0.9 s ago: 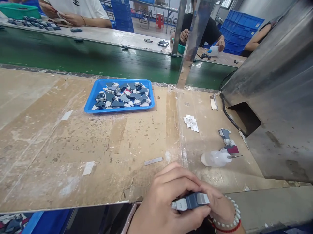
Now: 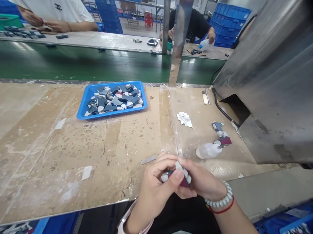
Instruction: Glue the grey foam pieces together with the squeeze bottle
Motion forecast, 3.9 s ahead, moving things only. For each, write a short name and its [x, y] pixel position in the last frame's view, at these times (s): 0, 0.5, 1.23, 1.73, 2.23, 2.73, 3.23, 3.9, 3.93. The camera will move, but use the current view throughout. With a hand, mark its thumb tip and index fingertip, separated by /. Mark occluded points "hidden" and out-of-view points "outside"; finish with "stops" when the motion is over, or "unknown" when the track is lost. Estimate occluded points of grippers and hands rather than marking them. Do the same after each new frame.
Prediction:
grey and maroon foam piece: [177, 176] [172, 176] [162, 227] outside outside [159, 199] [157, 188] [171, 216] [172, 216]
left hand: [186, 173]/[186, 180] [168, 168]/[178, 188] outside/[160, 212] unknown
right hand: [174, 157]/[167, 179] [166, 159]/[179, 204] outside/[172, 204] outside outside [184, 189]/[157, 186] [181, 187]/[155, 182] [188, 214]/[163, 207] [189, 214]/[163, 207]

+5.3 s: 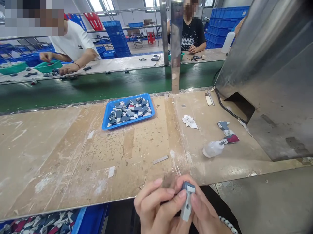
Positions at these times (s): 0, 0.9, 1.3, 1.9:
grey and maroon foam piece: [187, 201] [217, 214] [218, 209] [214, 200]
left hand: [182, 190]/[185, 198] [166, 175]/[171, 178] [167, 172]/[171, 174] [166, 172]/[171, 174]
right hand: [189, 196]/[173, 197] [224, 231]/[204, 219] [221, 192]/[209, 217] [211, 178]/[208, 208]

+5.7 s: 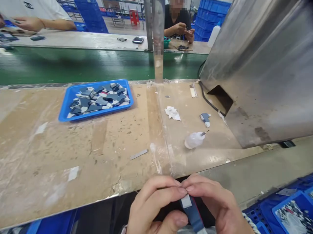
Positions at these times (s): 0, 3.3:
right hand: outside/[192, 195] [183, 152]/[195, 138]

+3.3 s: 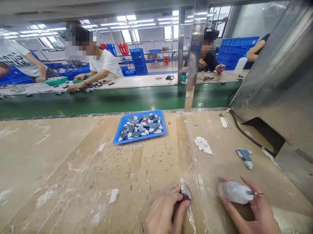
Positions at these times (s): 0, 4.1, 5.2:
grey and maroon foam piece: hidden [197, 221] [205, 213]
clear squeeze glue bottle: [236, 192] [230, 193] [250, 200]

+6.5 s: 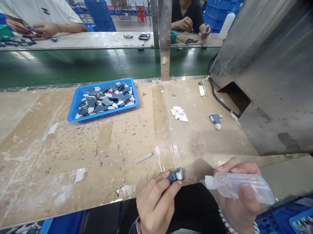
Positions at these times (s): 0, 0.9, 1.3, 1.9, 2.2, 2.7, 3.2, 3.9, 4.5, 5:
grey and maroon foam piece: [175, 176] [175, 177] [175, 176] [186, 179] [186, 178] [184, 174] [183, 173] [182, 171] [179, 174] [172, 183]
clear squeeze glue bottle: [241, 187] [222, 187] [237, 182] [232, 166] [235, 164] [236, 168] [230, 167] [228, 168] [228, 168] [226, 156]
left hand: [170, 182]/[180, 184] [169, 183]/[180, 186] [170, 181]/[179, 183] [177, 182]/[185, 177] [184, 183]/[185, 184] [180, 176]/[181, 187] [176, 174]/[180, 184] [174, 174]/[178, 186] [173, 180]/[176, 177] [165, 189]/[170, 179]
right hand: [239, 182]/[236, 175] [224, 186]/[220, 177] [242, 175]/[231, 172] [232, 160]/[227, 159] [232, 157]/[227, 158] [227, 160]/[223, 161] [221, 168]/[218, 163] [221, 166]/[215, 163] [224, 158]/[217, 158] [235, 153]/[221, 143]

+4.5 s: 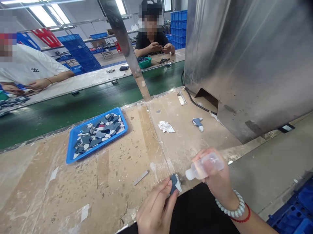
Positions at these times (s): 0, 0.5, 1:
grey and maroon foam piece: [175, 184] [168, 195] [163, 217]
clear squeeze glue bottle: [206, 166] [207, 156] [193, 154]
left hand: [171, 191]/[172, 187] [163, 202]/[166, 192] [169, 231]/[163, 211]
right hand: [203, 158]/[202, 160] [213, 151]/[205, 144] [208, 170]/[210, 160]

